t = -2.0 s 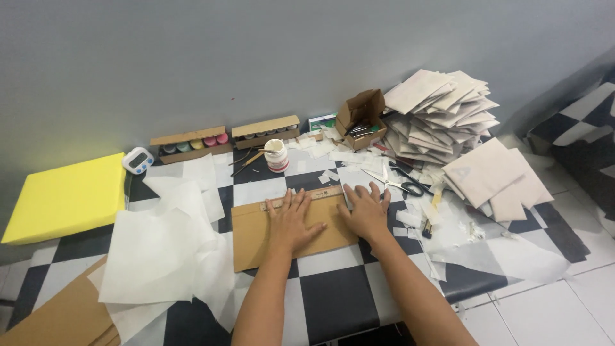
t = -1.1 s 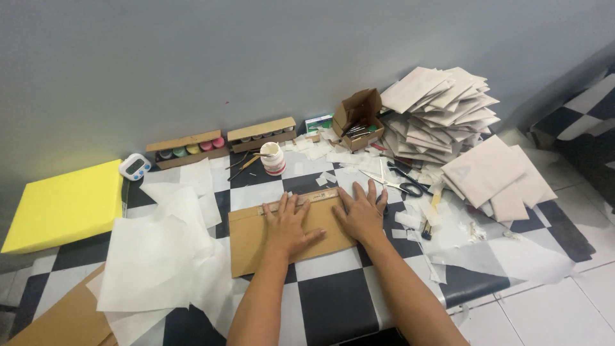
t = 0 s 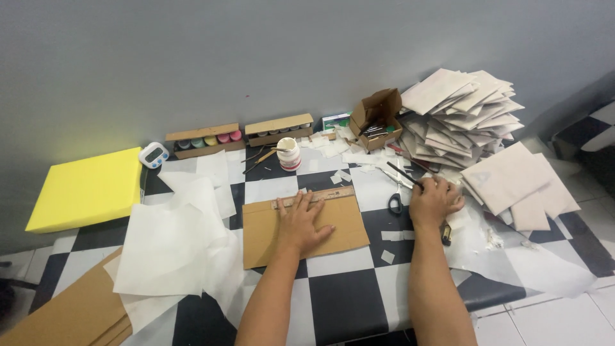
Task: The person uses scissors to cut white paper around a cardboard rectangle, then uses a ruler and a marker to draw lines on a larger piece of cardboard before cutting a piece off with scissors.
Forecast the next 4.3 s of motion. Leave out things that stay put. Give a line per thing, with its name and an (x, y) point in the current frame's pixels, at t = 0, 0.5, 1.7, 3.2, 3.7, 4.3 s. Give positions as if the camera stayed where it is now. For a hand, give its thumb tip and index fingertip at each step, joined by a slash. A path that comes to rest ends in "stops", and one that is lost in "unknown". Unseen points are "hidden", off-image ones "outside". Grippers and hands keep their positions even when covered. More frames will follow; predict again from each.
clear plastic ruler: (312, 197) (312, 197) (308, 198) (307, 207) (323, 236) (322, 233)
black marker pen: (406, 176) (359, 165) (350, 197) (371, 201) (363, 205) (365, 205)
left hand: (332, 226)/(324, 202) (332, 225)/(325, 202) (329, 226)/(324, 201) (316, 205)/(314, 196) (322, 205)/(313, 196) (325, 235)/(317, 203)
right hand: (418, 187)/(422, 184) (355, 175)/(353, 180) (337, 201)/(337, 198) (363, 189)/(360, 186) (355, 193)/(350, 190) (357, 192)/(352, 189)

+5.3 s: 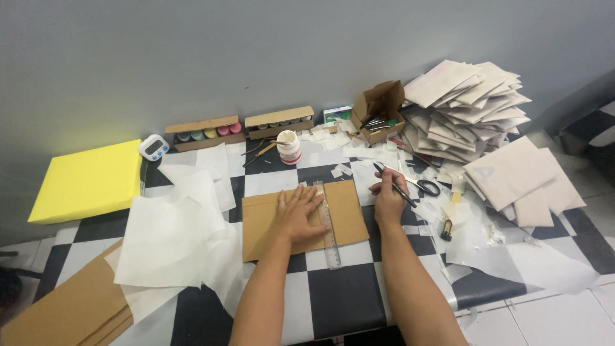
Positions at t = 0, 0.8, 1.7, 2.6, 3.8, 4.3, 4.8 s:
black marker pen: (395, 185) (384, 188) (385, 187) (345, 207) (359, 213) (342, 204) (344, 217)
right hand: (388, 169)/(383, 171) (369, 175)/(370, 173) (371, 177)/(371, 172) (336, 204)/(330, 202) (347, 224)/(341, 222) (332, 224)/(331, 223) (341, 241)/(339, 237)

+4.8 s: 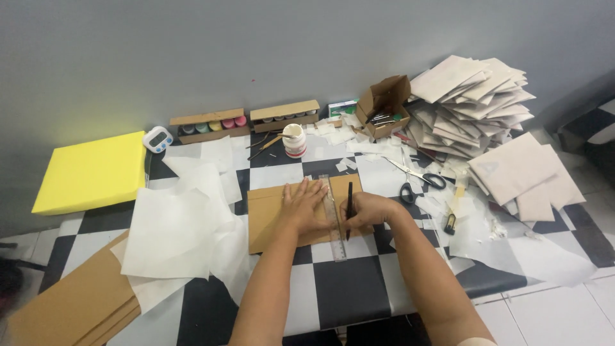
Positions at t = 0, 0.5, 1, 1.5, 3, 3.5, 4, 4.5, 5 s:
brown cardboard rectangle: (308, 213) (308, 213) (308, 213) (308, 213) (308, 213) (308, 213) (311, 218) (320, 237) (321, 226)
clear plastic ruler: (332, 218) (332, 216) (332, 215) (332, 216) (326, 173) (316, 169) (321, 172) stops
black marker pen: (349, 209) (340, 192) (351, 163) (347, 208) (372, 174) stops
black-handled scissors: (408, 172) (408, 172) (408, 172) (408, 172) (399, 171) (401, 173) (405, 154) (367, 175) (383, 168)
left hand: (336, 225)/(328, 187) (334, 225)/(327, 187) (336, 224)/(327, 185) (334, 224)/(326, 186) (305, 185)/(315, 167) (323, 166)/(326, 144) (324, 206)/(311, 187) (329, 214)/(320, 197) (331, 198)/(320, 189)
right hand: (346, 231)/(344, 228) (334, 212)/(334, 207) (338, 167)/(336, 161) (342, 212)/(336, 208) (401, 197)/(403, 175) (411, 186)/(411, 175) (405, 166)/(414, 153) (364, 198)/(365, 177) (368, 198)/(370, 176)

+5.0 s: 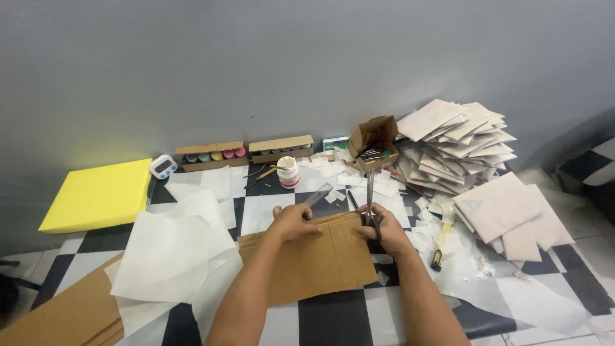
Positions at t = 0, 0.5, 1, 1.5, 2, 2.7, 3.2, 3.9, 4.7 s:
brown cardboard rectangle: (307, 259) (326, 217) (328, 228) (284, 194) (290, 197) stops
black-handled scissors: (370, 204) (412, 198) (410, 197) (381, 206) (350, 226) (345, 222) stops
left hand: (320, 231)/(310, 221) (317, 248)/(319, 252) (275, 230)/(262, 221) (239, 224)/(238, 220) (244, 228)/(240, 221) stops
right hand: (355, 233)/(358, 211) (387, 202)/(399, 198) (381, 206)/(393, 198) (363, 221)/(369, 204) (339, 243)/(341, 230) stops

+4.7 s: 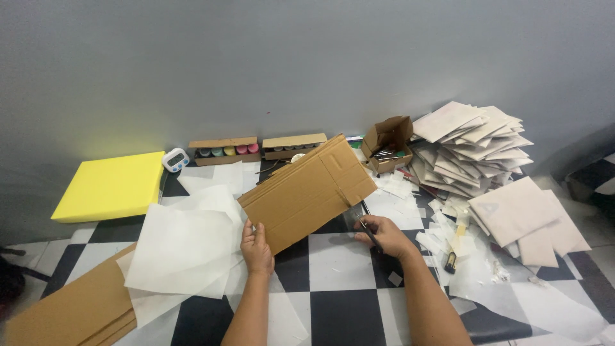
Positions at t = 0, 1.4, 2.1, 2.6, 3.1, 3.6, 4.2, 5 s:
brown cardboard rectangle: (307, 194) (313, 195) (313, 196) (313, 194) (317, 198) (316, 195) (293, 177) (326, 225)
black-handled scissors: (360, 220) (361, 220) (362, 218) (362, 218) (360, 216) (362, 218) (357, 232) (379, 206)
left hand: (260, 225)/(252, 217) (265, 225)/(251, 218) (265, 225)/(252, 216) (266, 225)/(252, 217) (267, 225)/(255, 214) (266, 226)/(253, 216) (257, 216)/(253, 209) (255, 209)/(254, 201)
right hand: (351, 238)/(355, 230) (351, 239)/(354, 227) (352, 237)/(356, 231) (353, 237)/(356, 230) (351, 237)/(354, 226) (351, 236)/(355, 229) (356, 256)/(353, 244) (369, 236)/(365, 215)

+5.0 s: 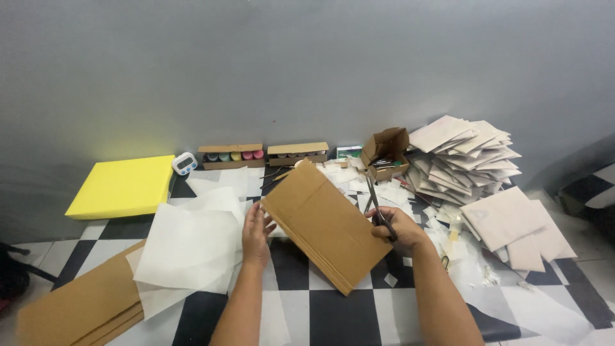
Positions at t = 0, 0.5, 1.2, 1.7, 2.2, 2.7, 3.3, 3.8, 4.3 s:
brown cardboard rectangle: (327, 226) (330, 222) (308, 161) (331, 167) (336, 169) (335, 170) (335, 171) (334, 169) (343, 174)
black-handled scissors: (377, 209) (385, 198) (331, 234) (332, 228) (335, 228) stops
left hand: (261, 209)/(259, 202) (282, 221)/(284, 213) (268, 195)/(266, 184) (297, 205)/(286, 189) (302, 205)/(292, 184) (302, 205)/(290, 182) (301, 205)/(292, 183) (307, 201)/(294, 183) (312, 208)/(299, 190)
right hand: (367, 237)/(363, 218) (372, 198)/(387, 177) (324, 253)/(326, 241) (325, 250)/(326, 238) (329, 249)/(326, 237) (328, 247)/(326, 236) stops

